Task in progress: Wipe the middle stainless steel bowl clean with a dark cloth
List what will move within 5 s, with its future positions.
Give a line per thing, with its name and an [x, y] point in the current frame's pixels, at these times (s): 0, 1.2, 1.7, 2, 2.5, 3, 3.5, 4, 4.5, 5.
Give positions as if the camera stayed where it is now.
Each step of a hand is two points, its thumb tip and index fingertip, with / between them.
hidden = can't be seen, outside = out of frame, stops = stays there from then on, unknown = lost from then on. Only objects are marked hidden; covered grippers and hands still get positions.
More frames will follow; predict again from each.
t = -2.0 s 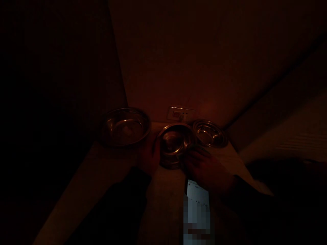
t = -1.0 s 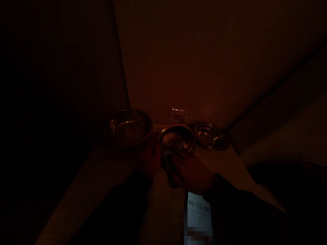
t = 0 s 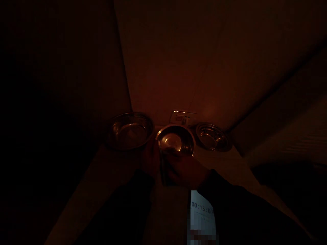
right hand: [167, 169]/[162, 160] [164, 167]/[157, 154] [164, 169]/[160, 158] [172, 172]/[168, 161] [175, 171]/[171, 160] [165, 169]/[162, 158] [169, 170]/[167, 160] [164, 171]/[161, 154] [165, 170]/[165, 155] [166, 169]/[166, 152]

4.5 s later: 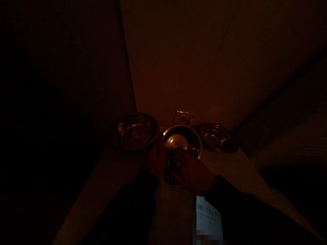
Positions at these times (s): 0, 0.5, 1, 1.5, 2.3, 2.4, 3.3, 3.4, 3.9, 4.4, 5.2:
dark cloth: [170, 167] [171, 164] [171, 166] [174, 150] [170, 162] [171, 158] [172, 159] [175, 150] [172, 164] [171, 155] [183, 167]
right hand: [170, 171]/[170, 155] [171, 169]/[171, 152] [168, 177]/[167, 157] [171, 156]/[173, 141] [168, 169]/[168, 150] [167, 167]/[168, 146] [171, 166]/[170, 148] [173, 157]/[173, 142] [172, 172]/[169, 159] [169, 154]/[166, 143] [184, 176]/[181, 167]

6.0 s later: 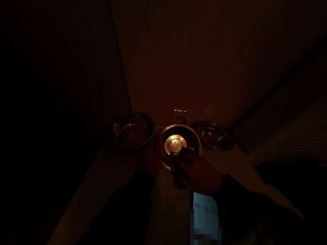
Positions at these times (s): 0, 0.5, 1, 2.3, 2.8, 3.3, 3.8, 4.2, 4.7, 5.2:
dark cloth: [178, 167] [178, 167] [175, 169] [172, 167] [170, 167] [168, 166] [168, 166] [172, 167] [169, 161] [173, 166]
right hand: [177, 176]/[175, 166] [177, 175]/[175, 166] [173, 175]/[172, 165] [171, 173]/[169, 165] [168, 171]/[167, 163] [167, 171]/[165, 161] [167, 170]/[164, 159] [172, 171]/[168, 161] [166, 164]/[163, 151] [173, 169]/[168, 158]

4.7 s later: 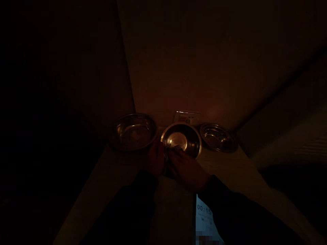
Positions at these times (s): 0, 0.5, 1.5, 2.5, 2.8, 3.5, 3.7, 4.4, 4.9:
dark cloth: [171, 162] [175, 167] [174, 167] [181, 166] [171, 166] [173, 168] [180, 169] [172, 167] [173, 168]
right hand: [169, 165]/[165, 152] [175, 170]/[170, 159] [173, 170]/[168, 161] [181, 173]/[173, 165] [171, 170]/[165, 156] [174, 172]/[164, 161] [180, 174]/[172, 169] [171, 173]/[166, 159] [173, 173]/[167, 159]

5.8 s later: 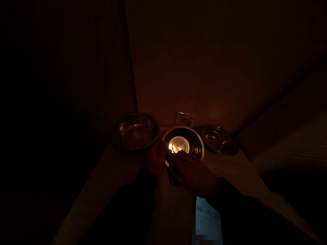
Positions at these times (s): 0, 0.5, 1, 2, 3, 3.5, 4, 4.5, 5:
dark cloth: [174, 168] [176, 170] [172, 167] [184, 167] [183, 167] [181, 167] [173, 166] [184, 168] [180, 169]
right hand: [173, 173]/[169, 159] [175, 175]/[171, 162] [172, 171]/[168, 160] [185, 174]/[178, 166] [181, 175]/[177, 161] [180, 175]/[177, 158] [171, 171]/[169, 153] [183, 175]/[178, 164] [181, 175]/[175, 163]

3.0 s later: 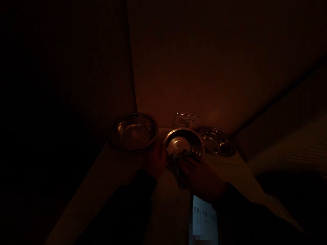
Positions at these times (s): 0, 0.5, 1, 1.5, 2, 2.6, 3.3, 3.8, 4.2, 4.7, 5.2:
dark cloth: [181, 168] [178, 168] [171, 166] [182, 169] [178, 170] [171, 169] [187, 169] [175, 170] [176, 171] [169, 168] [180, 170]
right hand: [179, 176]/[175, 162] [177, 175]/[175, 159] [169, 172]/[167, 154] [181, 176]/[176, 165] [179, 176]/[173, 164] [168, 171]/[163, 160] [189, 175]/[180, 169] [174, 177]/[167, 164] [176, 177]/[170, 165] [166, 171]/[164, 152] [179, 176]/[174, 164]

